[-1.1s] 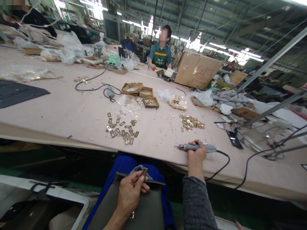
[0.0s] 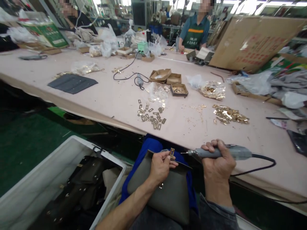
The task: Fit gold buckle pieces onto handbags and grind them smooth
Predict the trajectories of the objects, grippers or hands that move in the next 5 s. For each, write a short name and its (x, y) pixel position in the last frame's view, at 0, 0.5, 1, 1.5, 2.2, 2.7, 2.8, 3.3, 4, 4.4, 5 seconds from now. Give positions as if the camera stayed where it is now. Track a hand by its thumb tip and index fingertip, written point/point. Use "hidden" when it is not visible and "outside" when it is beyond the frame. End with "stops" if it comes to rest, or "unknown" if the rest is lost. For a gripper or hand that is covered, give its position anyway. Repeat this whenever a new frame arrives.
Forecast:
gray electric rotary tool: (221, 152) (207, 154) (204, 155) (205, 154) (206, 154) (201, 159) (200, 159) (206, 160) (204, 158) (198, 158) (199, 157)
right hand: (220, 143)/(222, 144) (200, 145)/(203, 144) (196, 145)/(198, 144) (197, 145)/(199, 144) (198, 145)/(200, 145) (187, 148)/(190, 147) (184, 149)/(188, 147) (196, 147)/(198, 149) (191, 146)/(193, 148) (184, 146)/(186, 146) (185, 145)/(187, 146)

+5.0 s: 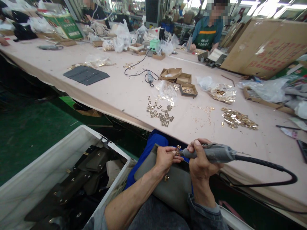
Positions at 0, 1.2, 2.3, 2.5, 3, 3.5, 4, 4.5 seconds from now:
gray electric rotary tool: (210, 153) (210, 153) (210, 155) (210, 154) (211, 154) (213, 157) stops
right hand: (197, 141)/(198, 142) (195, 140)/(198, 142) (196, 141)/(198, 143) (197, 141)/(199, 143) (199, 141)/(200, 143) (201, 143)/(202, 145) stops

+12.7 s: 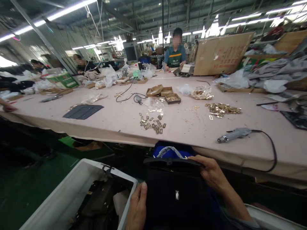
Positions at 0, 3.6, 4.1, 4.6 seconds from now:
black handbag: (177, 194) hidden hidden (181, 175)
gold buckle piece: hidden hidden (234, 123) (223, 134)
right hand: (194, 164)/(186, 160) (225, 129)/(223, 121) (233, 121)/(231, 125) (221, 134)/(230, 137)

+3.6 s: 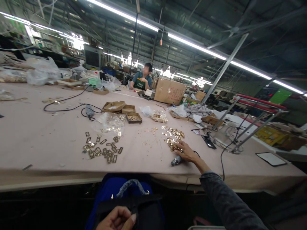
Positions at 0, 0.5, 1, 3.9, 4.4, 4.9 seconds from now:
gold buckle piece: hidden (181, 146) (176, 160) hidden hidden (127, 224)
right hand: (176, 151)/(174, 144) (181, 145)/(180, 148) (174, 160)/(180, 162) unknown

